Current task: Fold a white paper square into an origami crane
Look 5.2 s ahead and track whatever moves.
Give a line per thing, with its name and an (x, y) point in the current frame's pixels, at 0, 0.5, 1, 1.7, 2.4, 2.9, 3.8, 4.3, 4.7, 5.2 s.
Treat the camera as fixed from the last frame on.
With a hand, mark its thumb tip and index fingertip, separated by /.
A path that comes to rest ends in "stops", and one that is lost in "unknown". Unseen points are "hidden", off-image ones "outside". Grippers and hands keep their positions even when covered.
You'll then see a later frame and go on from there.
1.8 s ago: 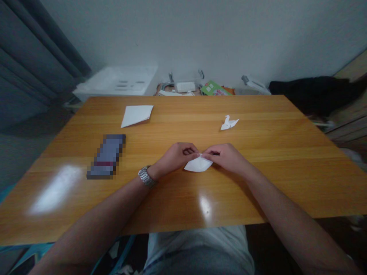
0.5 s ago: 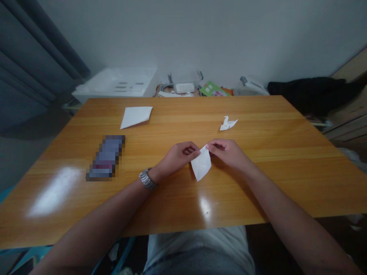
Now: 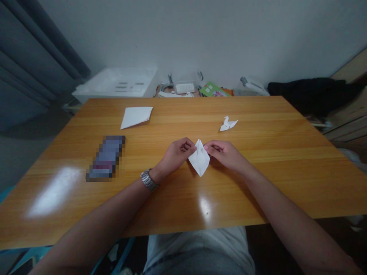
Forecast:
partly folded white paper: (199, 159) (199, 152) (202, 152) (201, 157) (201, 155) (200, 149) (199, 151) stops
right hand: (204, 148)/(202, 152) (202, 152)/(197, 149) (206, 152)/(197, 146) (202, 151)/(203, 157) (204, 151)/(199, 152) (205, 146)/(201, 149) (204, 148)/(201, 151) (206, 144)/(204, 147) stops

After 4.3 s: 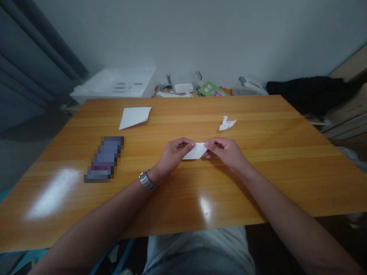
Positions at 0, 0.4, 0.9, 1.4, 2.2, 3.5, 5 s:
partly folded white paper: (197, 151) (197, 151) (197, 153) (195, 158) (196, 159) (194, 158) (196, 162)
left hand: (196, 144)/(194, 147) (198, 146)/(195, 146) (200, 149)/(196, 148) (200, 151)/(195, 154) (201, 151)/(198, 155) (196, 151)/(194, 153) (199, 147)/(195, 148)
right hand: (205, 144)/(203, 147) (206, 144)/(202, 145) (206, 144)/(204, 146) (206, 145)/(205, 149) (202, 149)/(202, 151) (204, 152)/(206, 157) (198, 153)/(201, 156)

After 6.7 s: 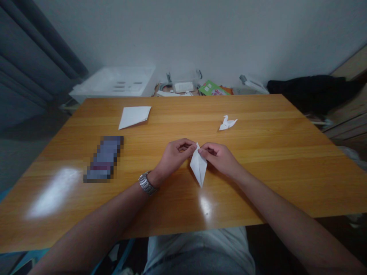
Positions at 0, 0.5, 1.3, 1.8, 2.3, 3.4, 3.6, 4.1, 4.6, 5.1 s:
partly folded white paper: (198, 165) (198, 167) (199, 168) (198, 168) (198, 168) (205, 149) (204, 148) (200, 152) (201, 154) (198, 156)
left hand: (199, 147)/(197, 148) (199, 147)/(197, 149) (198, 147)/(197, 150) (195, 142)/(195, 151) (199, 146)/(197, 151) (207, 159)/(201, 155) (203, 153)/(198, 149) (195, 146)/(195, 146) (197, 144)/(195, 143) (194, 142)/(196, 143)
right hand: (199, 151)/(198, 155) (198, 152)/(198, 157) (197, 154)/(198, 158) (197, 154)/(197, 159) (195, 157)/(196, 160) (207, 140)/(209, 145) (207, 140)/(209, 144) (205, 144)/(206, 143) (200, 149)/(204, 154) (198, 153)/(198, 158)

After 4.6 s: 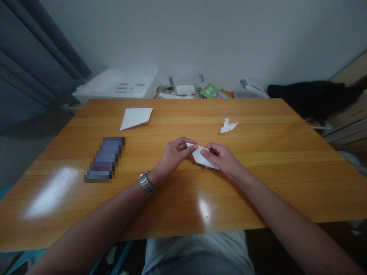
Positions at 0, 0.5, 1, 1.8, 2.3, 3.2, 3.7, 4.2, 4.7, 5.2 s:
partly folded white paper: (202, 156) (199, 158) (199, 157) (198, 161) (198, 161) (196, 162) (195, 159) (195, 159) stops
left hand: (198, 147)/(195, 145) (195, 144)/(196, 146) (195, 141)/(198, 145) (199, 145)/(199, 146) (196, 143)/(198, 148) (200, 148)/(198, 147) (199, 147)/(197, 151) (200, 147)/(196, 153) (200, 149)/(196, 152) (198, 145)/(197, 146)
right hand: (201, 151)/(204, 157) (199, 155)/(199, 160) (199, 154)/(198, 158) (198, 155)/(197, 160) (198, 156)/(196, 160) (198, 156)/(197, 162) (198, 156)/(195, 161) (198, 156)/(197, 163) (199, 154)/(197, 157) (200, 153)/(197, 156)

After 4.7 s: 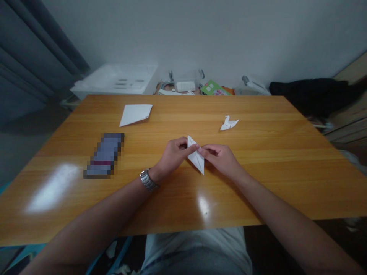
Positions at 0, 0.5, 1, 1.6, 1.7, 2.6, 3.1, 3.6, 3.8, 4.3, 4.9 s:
left hand: (200, 146)/(196, 149) (198, 142)/(197, 143) (196, 142)/(192, 141) (189, 154)/(192, 154) (189, 156)/(193, 154) (195, 161)/(198, 150) (195, 153)/(191, 152) (192, 158)/(195, 151) (194, 159)/(197, 153) (196, 167)/(198, 162) (197, 158)/(196, 158)
right hand: (199, 151)/(197, 155) (200, 150)/(197, 153) (199, 154)/(198, 150) (203, 155)/(199, 151) (204, 155)/(199, 151) (203, 153)/(198, 148) (202, 156)/(196, 150) (203, 156)/(205, 156) (203, 157)/(201, 157) (203, 161)/(200, 160) (200, 165)/(197, 156)

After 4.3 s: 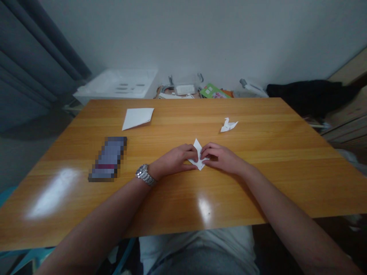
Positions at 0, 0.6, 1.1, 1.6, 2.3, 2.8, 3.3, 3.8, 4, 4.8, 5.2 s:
left hand: (197, 168)/(199, 164) (198, 159)/(197, 159) (196, 160)/(196, 156) (197, 155)/(194, 156) (193, 149)/(191, 151) (193, 149)/(193, 146) (194, 147)/(198, 140) (192, 148)/(190, 144) (192, 148)/(188, 143) (197, 143)/(194, 145) (194, 144)/(194, 145)
right hand: (204, 162)/(202, 161) (202, 166)/(199, 158) (204, 157)/(199, 157) (203, 152)/(203, 155) (203, 151)/(203, 152) (202, 152)/(202, 148) (199, 154)/(203, 151) (200, 151)/(206, 152) (202, 151)/(203, 149) (199, 143)/(199, 144) (200, 144)/(198, 147)

